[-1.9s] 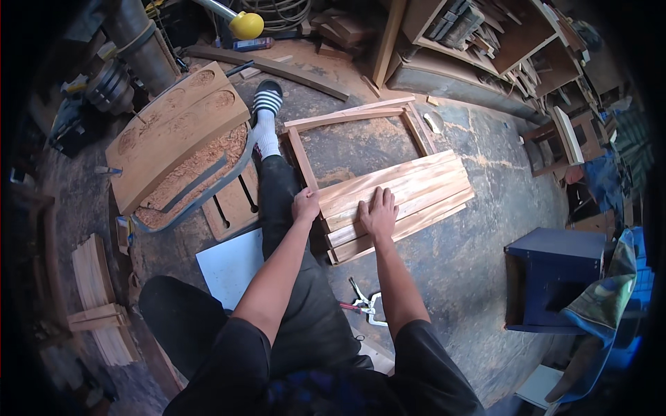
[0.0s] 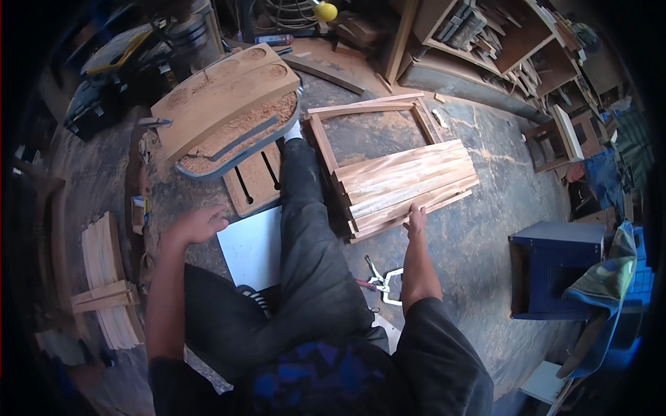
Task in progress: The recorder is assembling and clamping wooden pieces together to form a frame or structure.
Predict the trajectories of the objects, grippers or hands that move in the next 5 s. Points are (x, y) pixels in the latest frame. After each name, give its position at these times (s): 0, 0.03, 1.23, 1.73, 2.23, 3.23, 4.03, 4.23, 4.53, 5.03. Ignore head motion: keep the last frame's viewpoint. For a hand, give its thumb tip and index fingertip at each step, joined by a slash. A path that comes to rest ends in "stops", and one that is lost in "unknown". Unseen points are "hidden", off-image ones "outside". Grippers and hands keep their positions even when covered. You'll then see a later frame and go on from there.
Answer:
pair of wooden slats: (102, 305) (102, 305) (114, 279) (107, 314) (130, 327) (182, 252) (180, 235) (185, 231) (182, 235) (175, 239)
single wooden slat: hidden hidden hidden hidden hidden hidden hidden hidden (165, 235) (190, 213)
left hand: (225, 225)/(221, 208) (223, 225)/(219, 209) (146, 279)/(158, 282) (148, 321)/(151, 314) (163, 325)/(169, 318) (208, 288)/(211, 287) (212, 284)/(195, 284) (215, 282)/(199, 281) (214, 285)/(199, 286) (208, 285)/(195, 288)
right hand: (413, 203)/(421, 203) (412, 203)/(422, 203) (373, 184)/(371, 181) (350, 190)/(349, 189) (349, 194)/(347, 192) (354, 223)/(351, 222) (354, 227)/(350, 225) (358, 227)/(354, 227) (360, 226)/(356, 225) (350, 221)/(346, 219)

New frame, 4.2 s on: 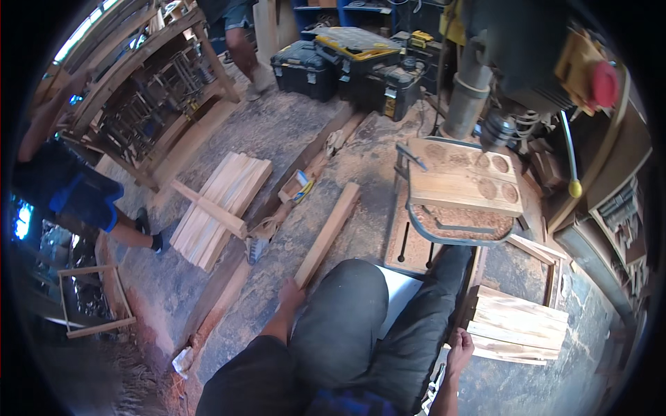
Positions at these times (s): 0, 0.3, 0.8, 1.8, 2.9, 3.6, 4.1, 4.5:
pair of wooden slats: (325, 237) (319, 238) (313, 236) (289, 216) (392, 366) (380, 362) stops
single wooden slat: hidden (331, 238) (352, 231) stops
left hand: (307, 289)/(293, 277) (304, 291)/(290, 281) (300, 287)/(287, 280) (279, 297)/(267, 287) (375, 376)/(367, 365) (365, 369)/(361, 366) stops
right hand: (459, 334)/(456, 332) (461, 335)/(458, 332) (457, 326)/(454, 322) (448, 315)/(446, 311) (439, 340)/(431, 323) (435, 326)/(448, 313) stops

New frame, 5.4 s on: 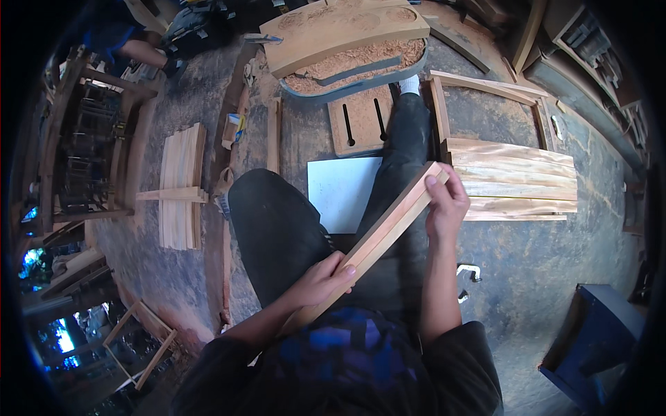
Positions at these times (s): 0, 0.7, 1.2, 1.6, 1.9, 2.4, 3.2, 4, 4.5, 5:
pair of wooden slats: (368, 250) (391, 248) (389, 251) (389, 250) (387, 255) (378, 225) (340, 118) (286, 123) (291, 139) (300, 147)
locking C-clamp pliers: (466, 279) (466, 279) (466, 279) (466, 279) (466, 279) (466, 279) (488, 278) outside (191, 359) (206, 321)
left hand: (353, 265)/(349, 273) (370, 274)/(363, 276) (365, 276)/(357, 278) (367, 275)/(361, 277) (372, 296)/(360, 274) (333, 284)/(326, 256) (261, 168)/(250, 145) (258, 162)/(243, 136) (281, 165)/(265, 138) (288, 170)/(275, 145)
right hand: (428, 178)/(436, 163) (474, 166)/(478, 155) (468, 165)/(473, 154) (468, 169)/(473, 158) (469, 170)/(474, 160) (465, 251)/(459, 250) (479, 276)/(477, 276) (437, 268)/(433, 240) (382, 246)/(377, 217) (372, 239)/(371, 218)

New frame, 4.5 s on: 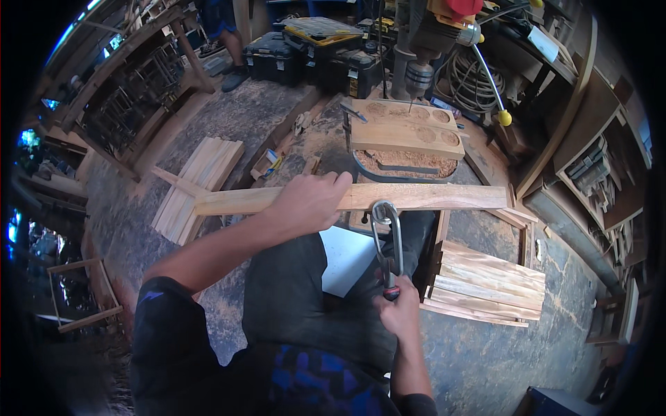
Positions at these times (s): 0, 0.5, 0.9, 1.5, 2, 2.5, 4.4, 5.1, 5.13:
pair of wooden slats: (352, 197) (355, 205) (356, 206) (382, 244) (332, 290) (340, 301) (397, 303) (442, 290) (444, 290)
locking C-clamp pliers: (388, 253) (385, 244) (386, 245) (380, 287) (342, 332) (374, 319) (418, 320) (409, 332) (409, 333)
left hand: (335, 211)/(335, 187) (338, 217)/(340, 195) (339, 218)/(340, 197) (319, 284)/(324, 230) (319, 311)/(320, 297) (323, 294)/(335, 305) (127, 388)/(84, 289) (371, 256)/(371, 236) (372, 257)/(372, 236)
right hand: (380, 298)/(383, 276) (375, 290)/(378, 275) (370, 291)/(374, 275) (367, 314)/(371, 295) (349, 352)/(350, 320) (388, 283)/(399, 260) (524, 296)/(518, 283) (507, 347)/(498, 339) (505, 347)/(497, 339)

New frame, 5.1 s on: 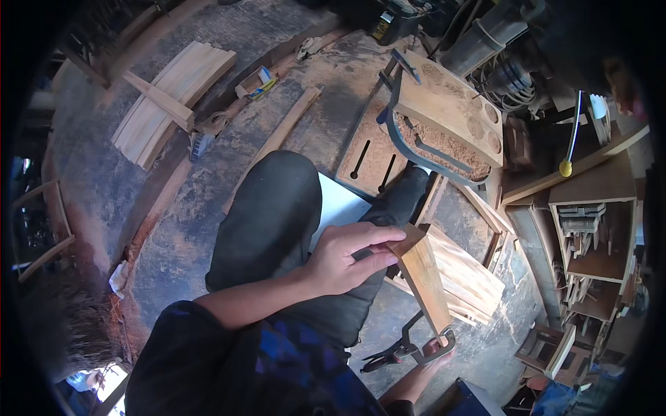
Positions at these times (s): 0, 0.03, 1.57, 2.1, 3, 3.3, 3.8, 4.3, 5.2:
pair of wooden slats: (425, 283) (426, 283) (304, 269) (306, 283) (297, 289) (322, 295) (476, 353) (435, 185) (381, 184)
locking C-clamp pliers: (409, 348) (409, 348) (289, 314) (292, 317) (280, 317) (295, 317) (506, 358) (400, 252) (361, 263)
left hand: (392, 259)/(399, 236) (392, 259)/(400, 236) (164, 276)/(175, 276) (174, 272)/(185, 276) (171, 273)/(180, 274) (169, 274)/(173, 275) (273, 264)/(286, 240) (358, 212)/(360, 162) (386, 205)/(374, 154)
right hand: (457, 345)/(451, 335) (455, 344)/(450, 334) (433, 277)/(450, 267) (445, 292)/(463, 280) (436, 306)/(452, 293) (445, 314)/(474, 284) (583, 379)/(602, 350) (440, 209)/(559, 178) (365, 202)/(401, 165)

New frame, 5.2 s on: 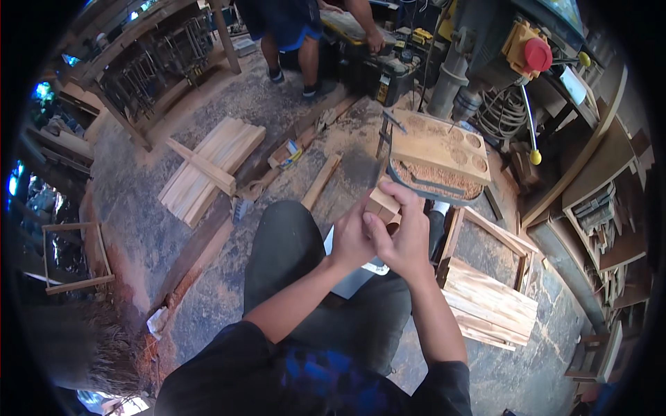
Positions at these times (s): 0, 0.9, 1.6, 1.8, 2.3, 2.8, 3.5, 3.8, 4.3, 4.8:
pair of wooden slats: (382, 206) (395, 199) (393, 196) (393, 197) (461, 256) (467, 285) (454, 293) (455, 296) (444, 277) (376, 249)
locking C-clamp pliers: (377, 267) (401, 256) (398, 255) (395, 256) (444, 281) (463, 342) (443, 355) (440, 357) (442, 351) (391, 292)
left hand: (393, 225)/(376, 188) (402, 215)/(386, 188) (401, 211)/(386, 188) (402, 212)/(387, 187) (337, 220)/(331, 206) (396, 250)/(393, 219) (426, 277)/(430, 236) (429, 286)/(436, 245) (399, 242)/(402, 212) (207, 218)/(221, 204)
right hand: (371, 217)/(387, 185) (393, 63)/(388, 58) (410, 143)/(403, 115) (401, 208)/(420, 159) (591, 312)/(598, 288) (532, 344)/(527, 335) (492, 338)/(487, 331) (481, 339)/(478, 332) (492, 336)/(486, 329) (500, 271)/(501, 274)

